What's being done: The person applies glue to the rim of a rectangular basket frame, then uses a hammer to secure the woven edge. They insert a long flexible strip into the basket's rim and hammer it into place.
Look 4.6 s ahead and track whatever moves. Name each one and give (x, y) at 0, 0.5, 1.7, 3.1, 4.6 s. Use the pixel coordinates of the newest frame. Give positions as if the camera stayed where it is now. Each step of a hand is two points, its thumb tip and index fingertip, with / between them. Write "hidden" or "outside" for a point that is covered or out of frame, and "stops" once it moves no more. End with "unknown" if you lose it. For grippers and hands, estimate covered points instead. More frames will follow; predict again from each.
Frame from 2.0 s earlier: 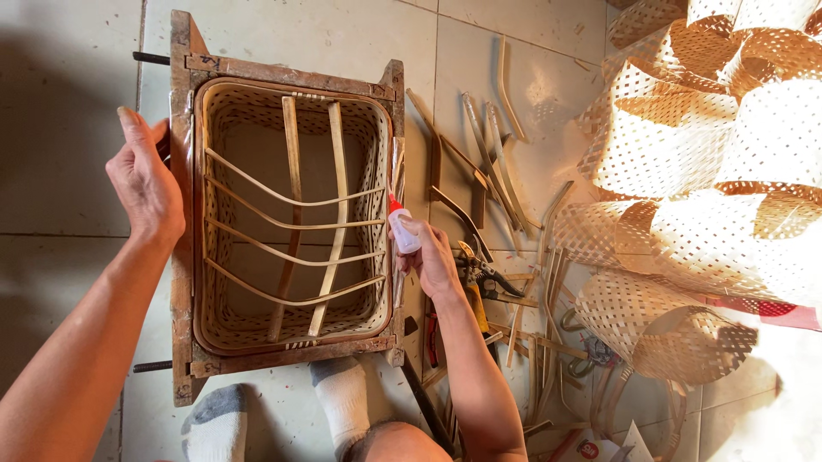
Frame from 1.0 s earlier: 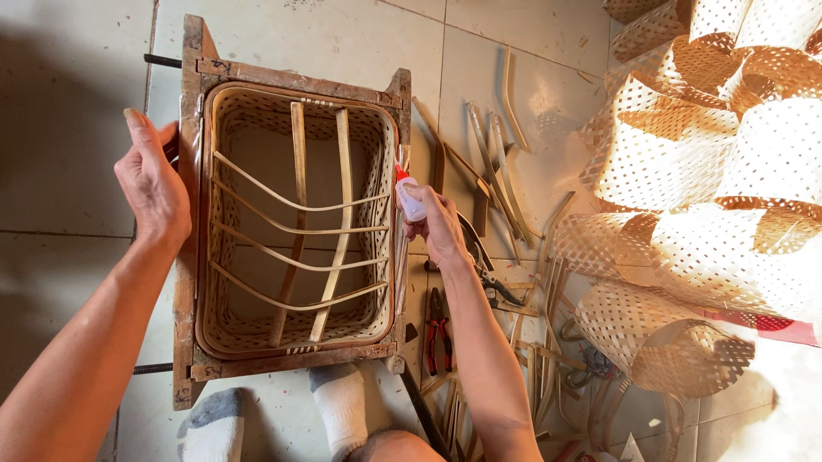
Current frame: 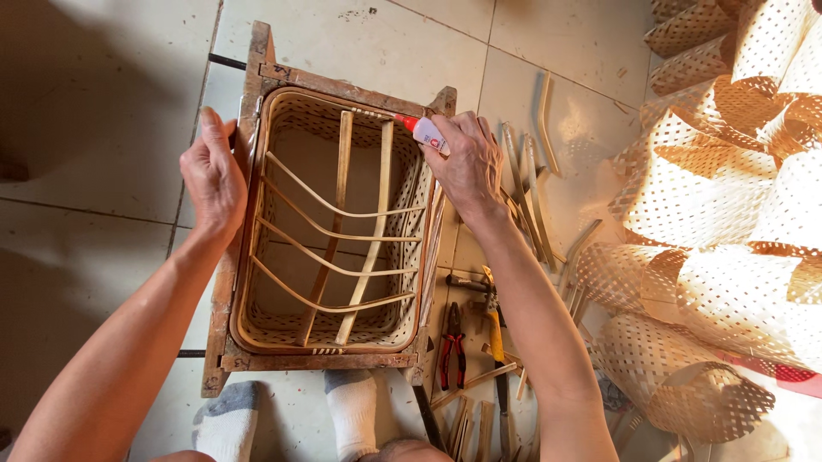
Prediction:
wooden mold frame with woven basket: (334, 223) (330, 223) (336, 228) (385, 150) (327, 205)
small white glue bottle with red tip: (428, 133) (411, 129) (471, 182) hidden (490, 186)
left hand: (206, 115)/(233, 123) (208, 116)/(235, 125) (211, 116)/(236, 123) outside/(214, 33) (242, 257)/(214, 244)
right hand: (426, 147)/(432, 117) (416, 145)/(417, 121) (456, 184)/(468, 179) (680, 168)/(605, 105) (486, 175)/(489, 177)

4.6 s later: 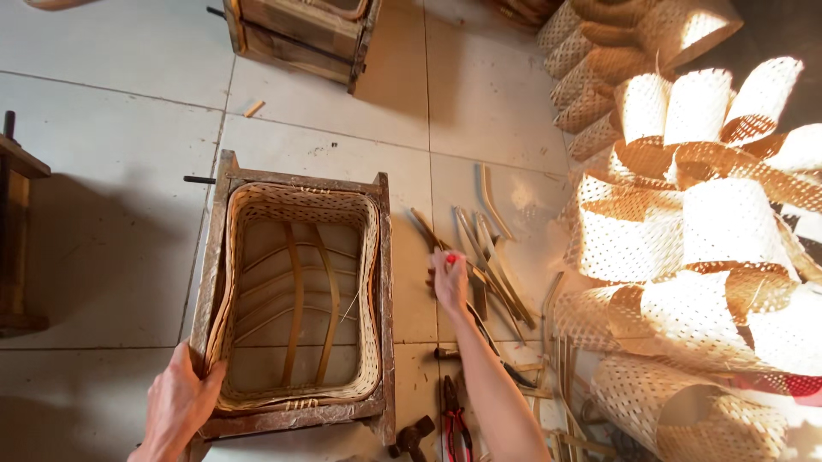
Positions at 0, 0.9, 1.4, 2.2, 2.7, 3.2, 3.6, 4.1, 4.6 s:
wooden mold frame with woven basket: (298, 303) (255, 279) (248, 282) (252, 287) (253, 288) (251, 289) (256, 288) stops
small white glue bottle with red tip: (444, 262) (309, 321) (279, 323) (272, 328) (314, 312) (314, 303) (333, 294) (354, 282) (469, 313)
left hand: (222, 362)/(198, 355) (180, 313)/(195, 265) (181, 309)/(187, 266) (184, 310)/(191, 264) (183, 306)/(193, 262) (183, 302)/(192, 259) (189, 298)/(199, 256) (195, 293)/(209, 250) (170, 281)/(157, 267)
right hand: (438, 253)/(443, 255) (315, 331)/(307, 310) (288, 334)/(281, 316) (284, 330)/(274, 321) (325, 323)/(312, 307) (311, 298)/(308, 300) (339, 304)/(332, 288) (361, 291)/(357, 281) (457, 326)/(468, 310)

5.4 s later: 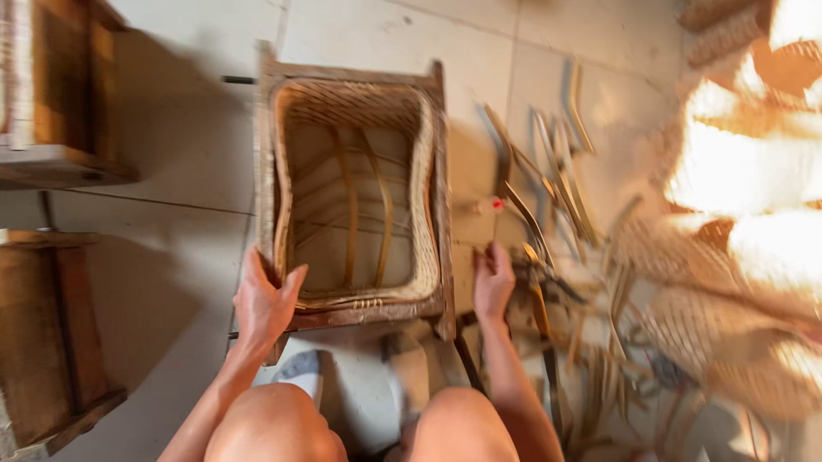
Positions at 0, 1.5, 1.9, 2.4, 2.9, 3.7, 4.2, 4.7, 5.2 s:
wooden mold frame with woven basket: (355, 205) (348, 202) (348, 202) (348, 202) (348, 202) (358, 186) (354, 202) stops
knife with dark blade and long wooden handle: hidden (571, 383) (553, 387) (509, 336) (498, 357) (378, 377) (363, 388) (376, 285) (316, 167)
left hand: (302, 268)/(263, 243) (400, 331)/(406, 293) (397, 333)/(400, 302) (388, 321)/(411, 289) (385, 320)/(410, 292) (265, 310)/(261, 283) (285, 300)/(255, 263) (299, 303)/(255, 261) (295, 283)/(248, 258)
right hand: (481, 255)/(490, 241) (566, 379)/(568, 383) (535, 369)/(537, 331) (472, 325)/(461, 315) (470, 348)/(455, 315) (331, 367)/(326, 338) (315, 368)/(307, 330) (357, 306)/(329, 280) (300, 215)/(312, 210)

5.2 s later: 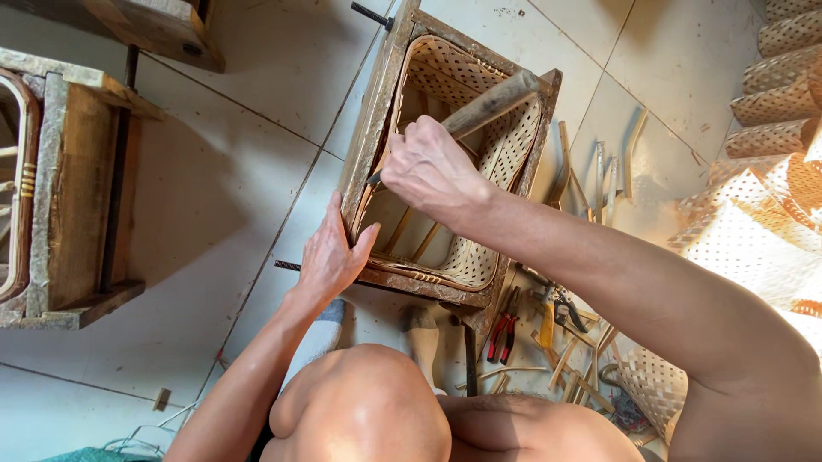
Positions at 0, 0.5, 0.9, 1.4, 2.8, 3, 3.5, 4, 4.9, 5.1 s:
knife with dark blade and long wooden handle: (452, 126) (349, 86) (347, 83) (560, 51) (381, 1) outside (574, 45) (530, 21) outside (506, 8)
left hand: (374, 229)/(331, 189) (363, 225)/(332, 192) (360, 231)/(333, 194) (393, 204)/(337, 149) (402, 144)/(360, 101) (393, 145)/(366, 113) (405, 140)/(363, 99) (388, 141)/(367, 135) (393, 157)/(366, 115) (393, 156)/(368, 115)
right hand: (414, 166)/(431, 166) (342, 137)/(370, 142) (348, 127)/(364, 130) (531, 36)/(529, 45) outside (420, 2)/(434, 5) (519, 37)/(521, 40) (492, 31)/(489, 40) (471, 9)/(481, 13) (471, 34)/(480, 35)

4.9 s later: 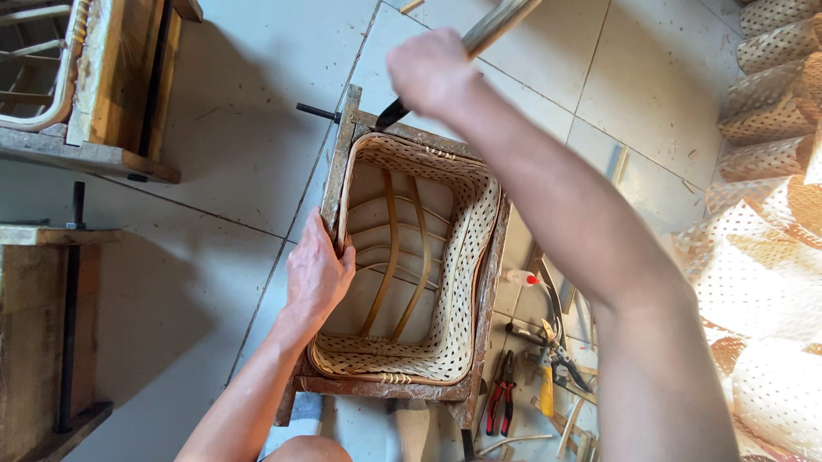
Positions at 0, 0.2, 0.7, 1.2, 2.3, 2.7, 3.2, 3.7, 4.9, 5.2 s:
knife with dark blade and long wooden handle: (456, 58) (443, 90) (461, 68) (567, 167) (585, 156) (577, 237) (547, 270) (553, 253) (556, 442) (514, 461)
left hand: (347, 246)/(314, 209) (346, 245)/(316, 207) (348, 247)/(317, 208) (348, 242)/(314, 201) (454, 174)/(429, 133) (446, 167)/(452, 119) (507, 299)/(451, 242) (489, 295)/(454, 241) (486, 282)/(448, 245) (479, 273)/(454, 239)
right hand: (407, 95)/(418, 97) (411, 117)/(420, 117) (430, 104)/(435, 93) (519, 152)/(529, 158) (539, 167)/(546, 170) (554, 218)/(553, 223) (521, 235)/(516, 243) (519, 224)/(517, 236) (547, 404)/(535, 380) (496, 410)/(485, 400)

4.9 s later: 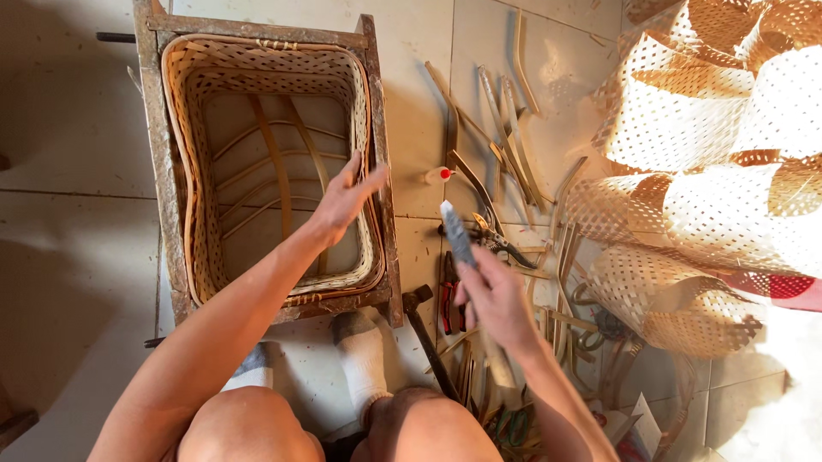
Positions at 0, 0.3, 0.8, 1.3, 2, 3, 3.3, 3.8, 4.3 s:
knife with dark blade and long wooden handle: (479, 302) (444, 332) (444, 319) (457, 288) (483, 343) hidden hidden hidden hidden
left hand: (386, 175)/(352, 156) (379, 170)/(356, 149) (381, 171)/(358, 148) (377, 169)/(359, 145) (337, 316)/(324, 265) (326, 319)/(312, 296) stops
right hand: (462, 268)/(450, 253) (416, 290)/(407, 287) (408, 273)/(417, 287) (410, 261)/(409, 269) (465, 314)/(464, 286) (373, 181)/(423, 157) (424, 132)/(409, 135) (363, 175)/(390, 152) (365, 163)/(386, 168)

